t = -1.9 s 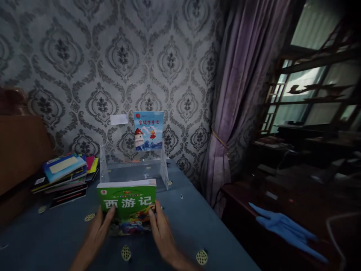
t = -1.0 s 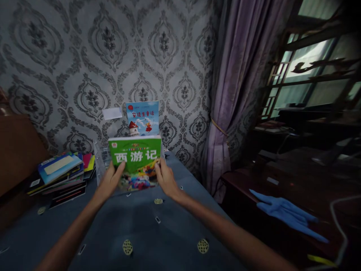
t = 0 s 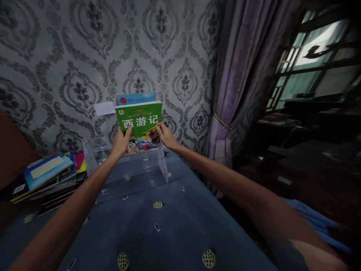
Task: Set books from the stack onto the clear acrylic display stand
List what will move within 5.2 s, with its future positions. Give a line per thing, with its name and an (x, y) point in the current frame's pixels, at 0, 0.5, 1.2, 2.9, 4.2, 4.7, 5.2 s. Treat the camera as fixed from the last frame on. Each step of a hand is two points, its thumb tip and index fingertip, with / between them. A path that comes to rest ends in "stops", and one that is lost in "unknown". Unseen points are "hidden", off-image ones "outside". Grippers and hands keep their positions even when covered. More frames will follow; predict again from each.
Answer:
blue picture book with carp cover: (48, 170) (48, 170) (48, 170) (48, 170) (50, 239) (60, 250) (82, 270)
left hand: (130, 126)/(129, 126) (130, 132)/(124, 130) (128, 130)/(125, 130) (98, 169)/(98, 157) outside/(35, 252) (47, 251)/(45, 236) (72, 268)/(77, 241)

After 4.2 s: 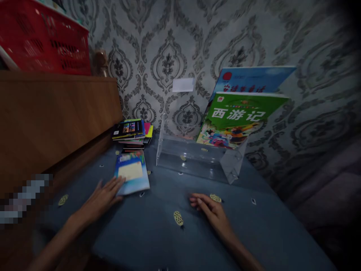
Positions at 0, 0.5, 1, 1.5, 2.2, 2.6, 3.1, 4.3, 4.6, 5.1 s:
blue picture book with carp cover: (131, 172) (132, 182) (147, 203) (168, 204) (170, 207) (171, 207) (170, 207) (172, 206) stops
left hand: (117, 190)/(125, 175) (128, 178)/(125, 168) (142, 198)/(144, 183) (163, 198)/(162, 183) (165, 187)/(163, 175) (173, 189)/(172, 176) (187, 190)/(190, 180) (190, 200)/(194, 195) (190, 213)/(195, 208) (190, 253)/(200, 246)
right hand: (197, 198)/(190, 195) (195, 200)/(189, 196) (195, 200)/(188, 198) (196, 202)/(187, 197) (191, 197)/(184, 193) (191, 196)/(184, 191) (194, 194)/(186, 187) (197, 194)/(193, 180) (196, 195)/(190, 183) (195, 196)/(188, 185)

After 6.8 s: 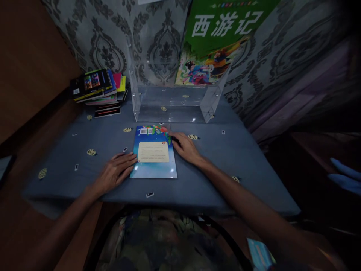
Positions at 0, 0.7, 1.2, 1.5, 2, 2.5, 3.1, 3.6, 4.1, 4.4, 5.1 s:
left hand: (132, 168)/(140, 160) (147, 189)/(157, 178) (173, 188)/(179, 180) (143, 141)/(148, 131) (140, 139)/(144, 129) (141, 137)/(145, 129) (142, 137)/(144, 129) (143, 137)/(144, 130) (147, 141)/(149, 131) (150, 147)/(155, 139) (154, 179)/(163, 166)
right hand: (173, 141)/(166, 135) (172, 142)/(166, 136) (173, 141)/(166, 136) (158, 143)/(149, 134) (140, 138)/(143, 127) (159, 133)/(158, 124) (163, 134)/(159, 126) stops

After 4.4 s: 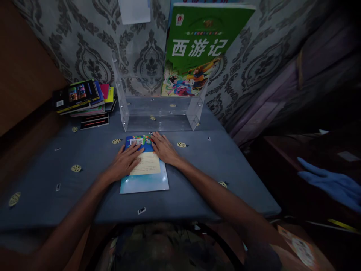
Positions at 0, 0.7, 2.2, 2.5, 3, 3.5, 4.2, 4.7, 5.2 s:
blue picture book with carp cover: (144, 162) (144, 161) (145, 212) (148, 188) (152, 152) (151, 163) stops
left hand: (140, 159)/(144, 149) (145, 193)/(153, 178) (113, 257)/(131, 241) (122, 206)/(127, 182) (123, 130)/(118, 110) (130, 139)/(131, 132) (131, 145)/(134, 139) (127, 144)/(129, 132) (129, 144)/(131, 133)
right hand: (152, 144)/(148, 137) (152, 144)/(148, 137) (173, 186)/(161, 174) (170, 184)/(162, 174) (170, 178)/(167, 179) (168, 178)/(172, 181) (166, 172)/(176, 180) (132, 149)/(127, 140) (157, 145)/(151, 137)

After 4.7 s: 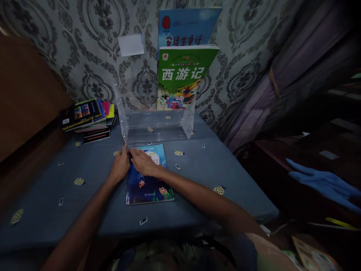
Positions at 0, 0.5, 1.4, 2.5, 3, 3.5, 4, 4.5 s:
left hand: (127, 155)/(130, 144) (129, 155)/(131, 145) (142, 158)/(142, 151) (161, 161)/(166, 154) (161, 161)/(165, 155) (162, 165)/(167, 159) (163, 166)/(166, 162) (162, 168)/(166, 164)
right hand: (132, 159)/(127, 152) (155, 155)/(150, 148) (163, 144)/(158, 141) (163, 147)/(156, 144) (165, 151)/(158, 147) (166, 155)/(157, 149) (167, 158)/(156, 150) (169, 161)/(158, 152)

